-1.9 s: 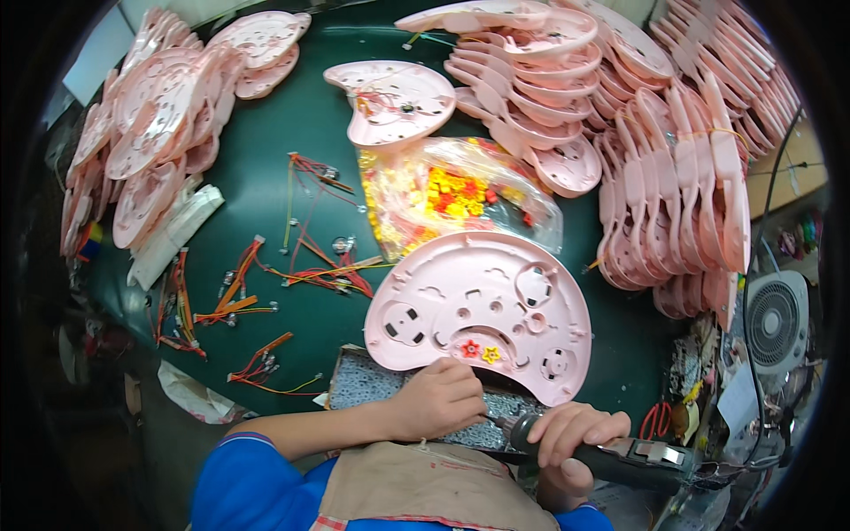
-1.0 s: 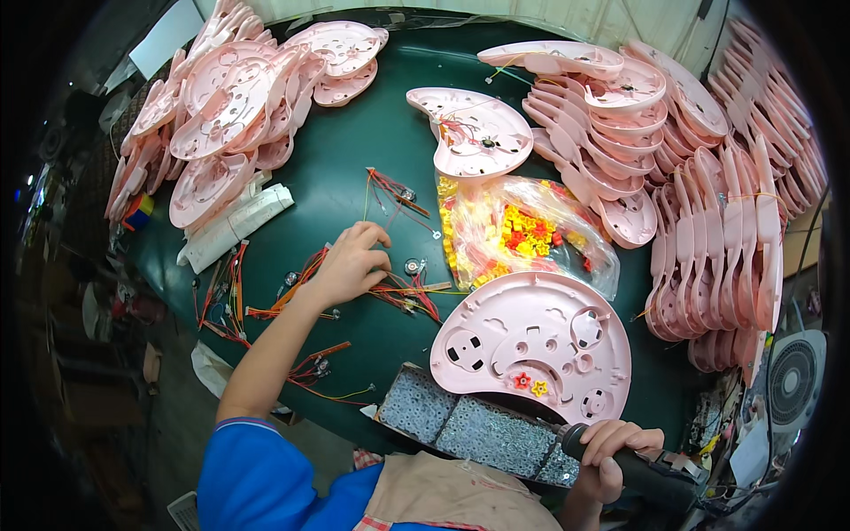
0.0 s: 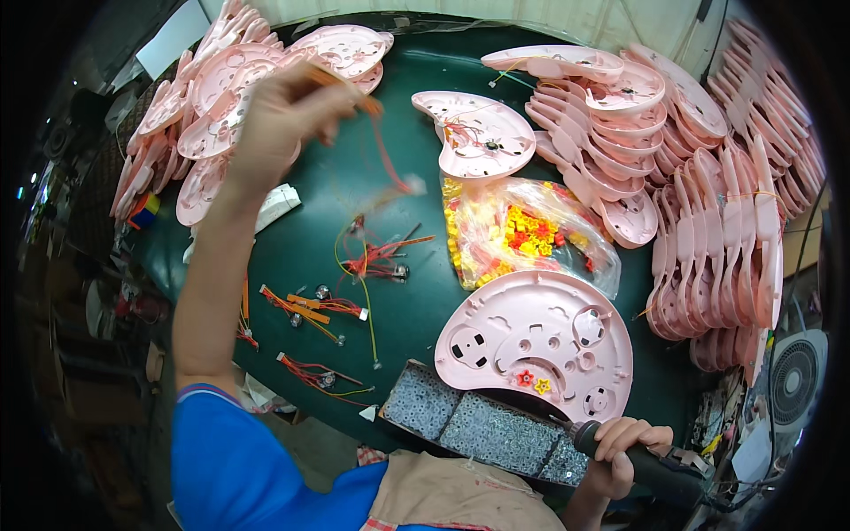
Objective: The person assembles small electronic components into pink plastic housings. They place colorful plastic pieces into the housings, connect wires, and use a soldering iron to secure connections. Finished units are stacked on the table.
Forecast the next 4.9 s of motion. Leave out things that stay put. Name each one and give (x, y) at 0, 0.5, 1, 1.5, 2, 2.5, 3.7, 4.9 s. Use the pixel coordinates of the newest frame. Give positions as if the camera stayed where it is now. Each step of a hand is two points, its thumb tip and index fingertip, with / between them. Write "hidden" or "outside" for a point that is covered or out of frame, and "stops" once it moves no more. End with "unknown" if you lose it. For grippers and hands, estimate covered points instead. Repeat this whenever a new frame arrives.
dark green electric screwdriver: (645, 466) (646, 465) (650, 465) (653, 458) (633, 434) (646, 452) (617, 425) (633, 475)
wire harness with orange circuit board: (372, 133) (388, 110) (355, 118) (495, 363) (485, 365) (492, 362) (479, 358) (487, 358)
left hand: (352, 93)/(355, 98) outside (341, 25)/(381, 12) (536, 393)/(544, 377) (528, 390)/(524, 381) (536, 392)/(539, 380) (510, 377)/(508, 370) (516, 440)/(523, 431)
right hand: (616, 453)/(647, 432) (617, 455)/(647, 432) (623, 453)/(655, 436) (615, 441)/(650, 427) (594, 414)/(624, 402) (614, 439)/(646, 429) (575, 406)/(603, 390) (597, 484)/(632, 451)

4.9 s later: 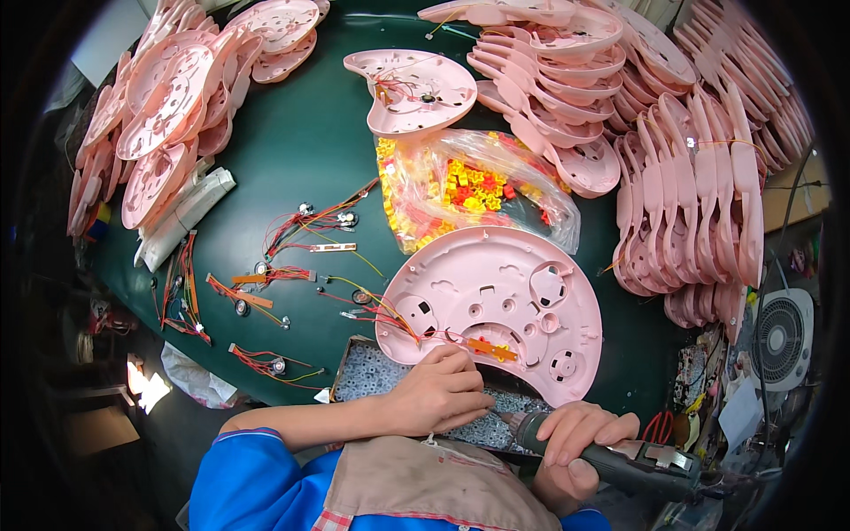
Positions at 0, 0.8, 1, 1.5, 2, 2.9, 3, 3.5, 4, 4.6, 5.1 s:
dark green electric screwdriver: (608, 458) (594, 412) (582, 379) (592, 377) (623, 450) (648, 455) (646, 457) (648, 461) (657, 465) (662, 460) (672, 419)
wire harness with orange circuit board: (432, 335) (432, 335) (432, 335) (426, 327) (453, 327) (549, 364) (542, 374) (518, 344) (540, 326) stops
left hand: (479, 415)/(486, 404) (444, 376)/(431, 362) (351, 313)/(342, 325) (373, 303)/(375, 265) (386, 283)/(390, 260) (503, 386)/(516, 376) (498, 395)/(514, 388) (532, 334)/(542, 313) (538, 397)/(562, 382) (535, 421)/(529, 399) (544, 373)/(540, 362)
right hand: (567, 469)/(605, 431) (533, 399)/(566, 374) (523, 364)/(556, 338) (544, 371)/(571, 340) (583, 435)/(613, 416) (615, 447)/(642, 427) (611, 446)/(642, 426) (613, 449)/(645, 430) (623, 463)/(657, 440) (630, 469)/(668, 442) (642, 411)/(676, 387)

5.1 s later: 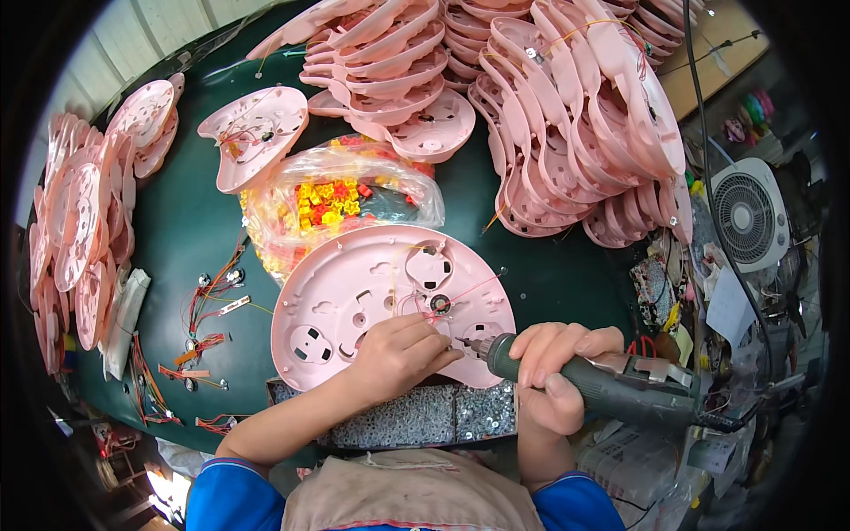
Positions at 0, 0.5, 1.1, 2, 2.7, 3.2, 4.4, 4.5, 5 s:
dark green electric screwdriver: (594, 380) (606, 397) (600, 389) (544, 314) (584, 382) (568, 353) (636, 294) stops
left hand: (455, 357)/(441, 349) (459, 375)/(443, 361) (454, 357)/(450, 336) (481, 416)/(478, 404) (448, 364)/(440, 350) (439, 343)/(435, 316) (400, 302)/(409, 285) (407, 301)/(419, 288) (412, 290)/(414, 279)
right hand: (546, 381)/(587, 339) (576, 415)/(617, 367) (577, 395)/(618, 348) (481, 302)/(499, 276) (550, 388)/(589, 342) (509, 336)/(550, 297) (596, 279)/(644, 251) (632, 325)/(697, 320) (426, 296)/(430, 287)

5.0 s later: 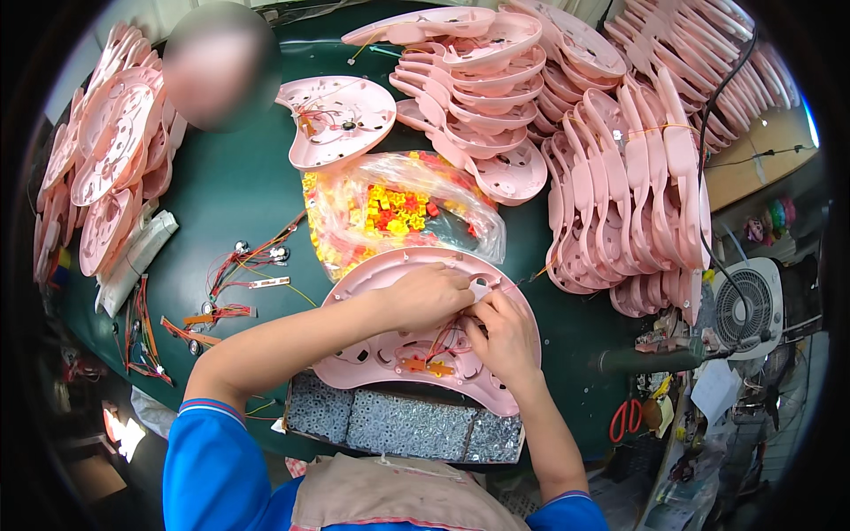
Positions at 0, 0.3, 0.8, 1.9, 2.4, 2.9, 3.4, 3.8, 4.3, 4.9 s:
pink crescent plastic housing: (429, 321) (429, 321) (429, 321) (429, 321) (429, 321) (429, 321) (429, 321) (429, 321) (352, 135) (342, 96)
wire harness with orange circuit board: (444, 340) (447, 338) (441, 343) (440, 341) (440, 344) (443, 347) (441, 346) (438, 348) (378, 153) (330, 101)
left hand: (453, 314)/(457, 304) (458, 314)/(462, 308) (387, 362)/(384, 351) (399, 339)/(398, 334) (416, 329)/(422, 321) (422, 341)/(431, 327) (422, 343)/(436, 327) (418, 341)/(430, 324) (202, 260)/(205, 220) (193, 185)/(174, 177)
right hand: (467, 322)/(473, 315) (478, 325)/(481, 312) (466, 323)/(467, 320) (466, 339)/(472, 334) (466, 341)/(470, 340) (473, 348)/(477, 342) (470, 346)/(474, 343) (469, 347)/(470, 341) (465, 214)/(460, 200) (434, 184)/(428, 178)

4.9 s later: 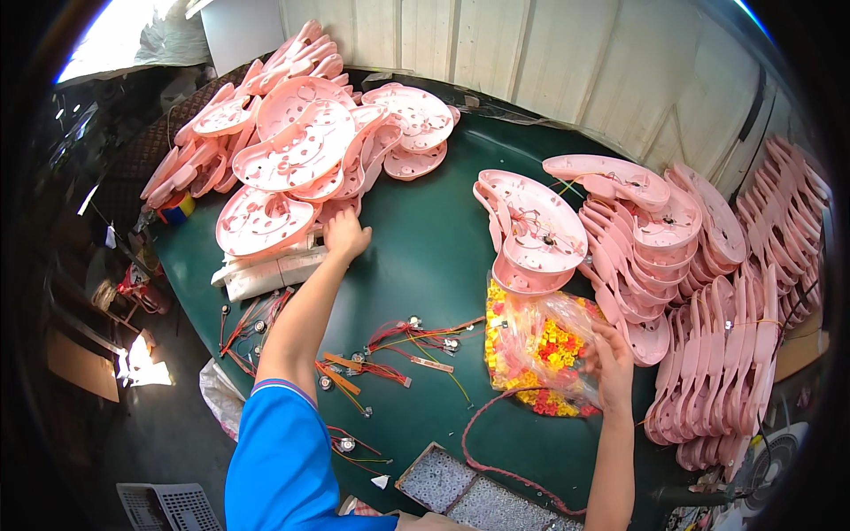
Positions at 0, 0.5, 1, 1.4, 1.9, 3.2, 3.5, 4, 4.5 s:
pink crescent plastic housing: (335, 212) (411, 250) (573, 432) (552, 444) (556, 425) (563, 434) (563, 434) (563, 434) (569, 422)
left hand: (366, 230)/(349, 213) (387, 273)/(385, 268) (482, 467)/(504, 462) (470, 480)/(490, 472) (472, 461)/(501, 456) (524, 466)/(522, 457) (525, 471)/(528, 463) (520, 494)/(521, 488) (531, 478)/(532, 472)
right hand: (597, 336)/(591, 328) (603, 394)/(593, 391) (627, 481)/(632, 457) (624, 475)/(628, 463) (638, 424)/(639, 418) (558, 475)/(554, 467) (537, 477)/(542, 472) (565, 474)/(564, 472) (542, 501)/(546, 492)

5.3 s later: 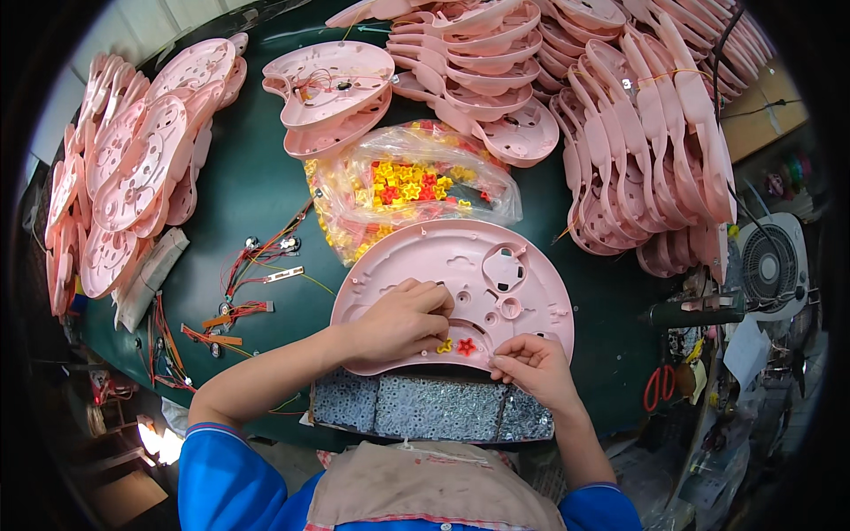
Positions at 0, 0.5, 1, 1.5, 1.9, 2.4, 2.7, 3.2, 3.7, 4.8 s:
dark green electric screwdriver: (693, 313) (693, 313) (693, 313) (693, 313) (694, 303) (686, 370) (610, 449) (560, 465) (575, 436) (597, 436)
wire harness with orange circuit board: (266, 255) (266, 255) (266, 255) (266, 255) (266, 255) (266, 255) (266, 255) (266, 255) (277, 252) (245, 246)
left hand: (435, 353)/(437, 340) (439, 347)/(436, 338) (439, 346)/(438, 343) (450, 336)/(450, 328) (451, 411)/(449, 406) (461, 417)/(463, 406) (458, 400)/(475, 375) (455, 410)/(471, 388) (294, 211)/(291, 206) (251, 186)/(259, 196)
right hand: (496, 360)/(493, 356) (486, 351)/(487, 346) (476, 351)/(480, 348) (481, 331)/(482, 327) (672, 316)/(694, 291) (642, 362)/(679, 311) (540, 455)/(583, 415) (530, 453)/(575, 407) (548, 404)/(588, 365) (564, 403)/(608, 353)

